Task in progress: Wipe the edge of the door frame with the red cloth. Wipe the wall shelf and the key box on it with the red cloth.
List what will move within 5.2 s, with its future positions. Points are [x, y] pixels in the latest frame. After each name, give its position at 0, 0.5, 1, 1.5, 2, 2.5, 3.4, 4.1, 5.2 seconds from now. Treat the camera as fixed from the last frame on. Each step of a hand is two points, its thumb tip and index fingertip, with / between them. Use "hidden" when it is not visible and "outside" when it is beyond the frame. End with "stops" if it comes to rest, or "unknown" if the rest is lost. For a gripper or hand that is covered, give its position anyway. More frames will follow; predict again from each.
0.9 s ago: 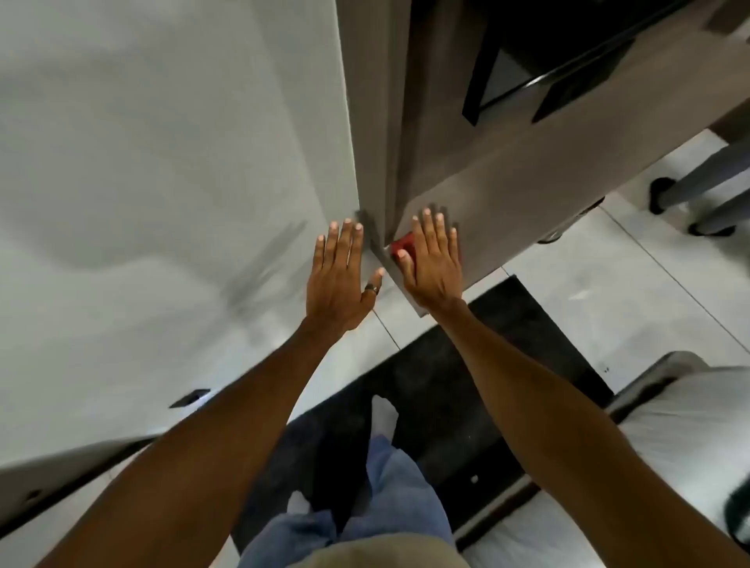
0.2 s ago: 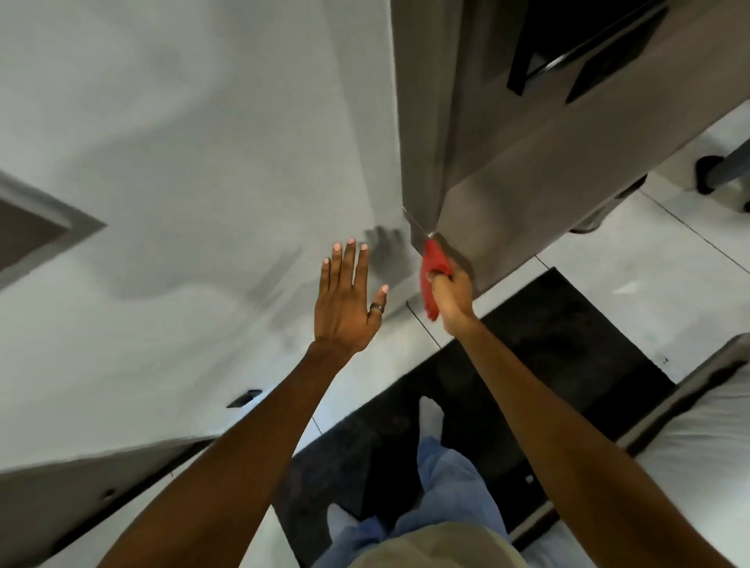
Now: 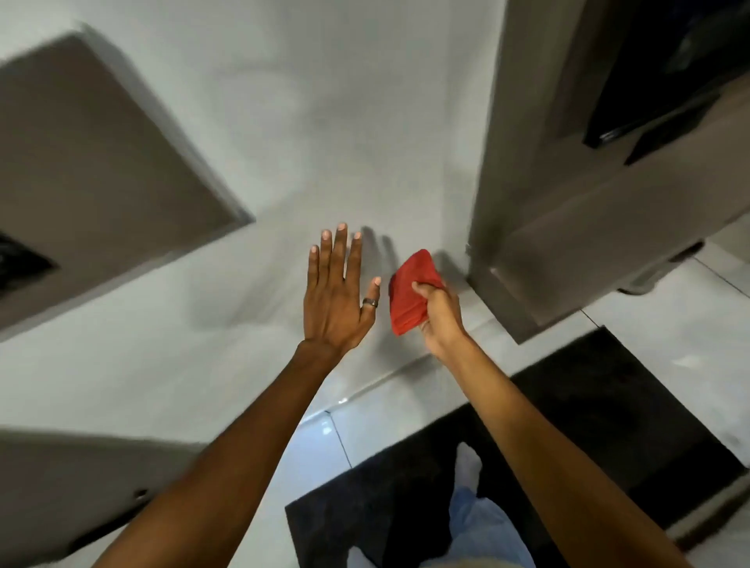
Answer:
red cloth: [414, 290] outside outside outside outside outside outside outside outside
left hand: [375, 276]/[352, 234] outside outside outside outside outside outside outside outside
right hand: [409, 288]/[412, 271] outside outside outside outside outside outside outside outside

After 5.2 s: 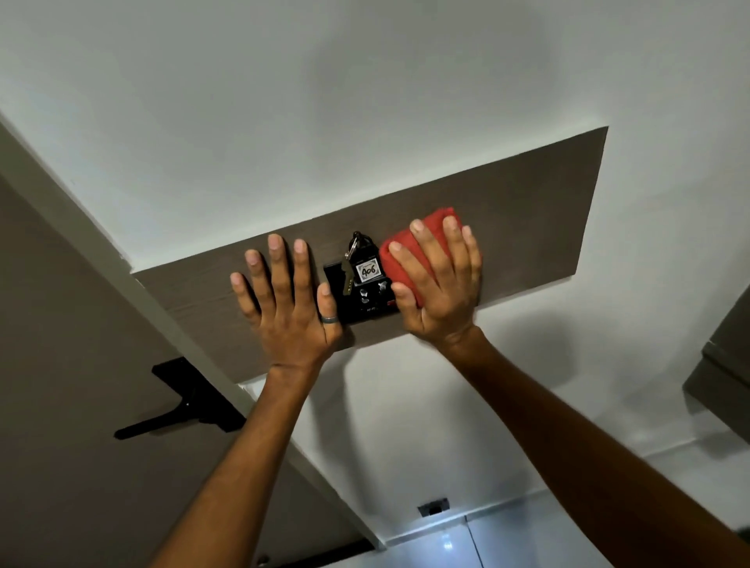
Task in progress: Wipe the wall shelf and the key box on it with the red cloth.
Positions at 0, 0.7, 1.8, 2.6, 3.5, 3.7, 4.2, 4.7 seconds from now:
red cloth: [420, 253] [452, 271] [357, 295] [407, 273] [430, 244] [426, 261] [424, 256] [593, 387]
left hand: [316, 282]/[286, 242] [308, 283]/[282, 242] [301, 289]/[279, 248] [307, 279]/[277, 240] [312, 278]/[281, 239] [312, 278]/[282, 240] [313, 278]/[287, 235] [514, 390]/[494, 345]
right hand: [400, 269]/[402, 231] [449, 268]/[458, 237] [334, 311]/[338, 277] [385, 279]/[399, 244] [408, 260]/[406, 223] [399, 281]/[403, 242] [394, 267]/[400, 233] [621, 363]/[595, 361]

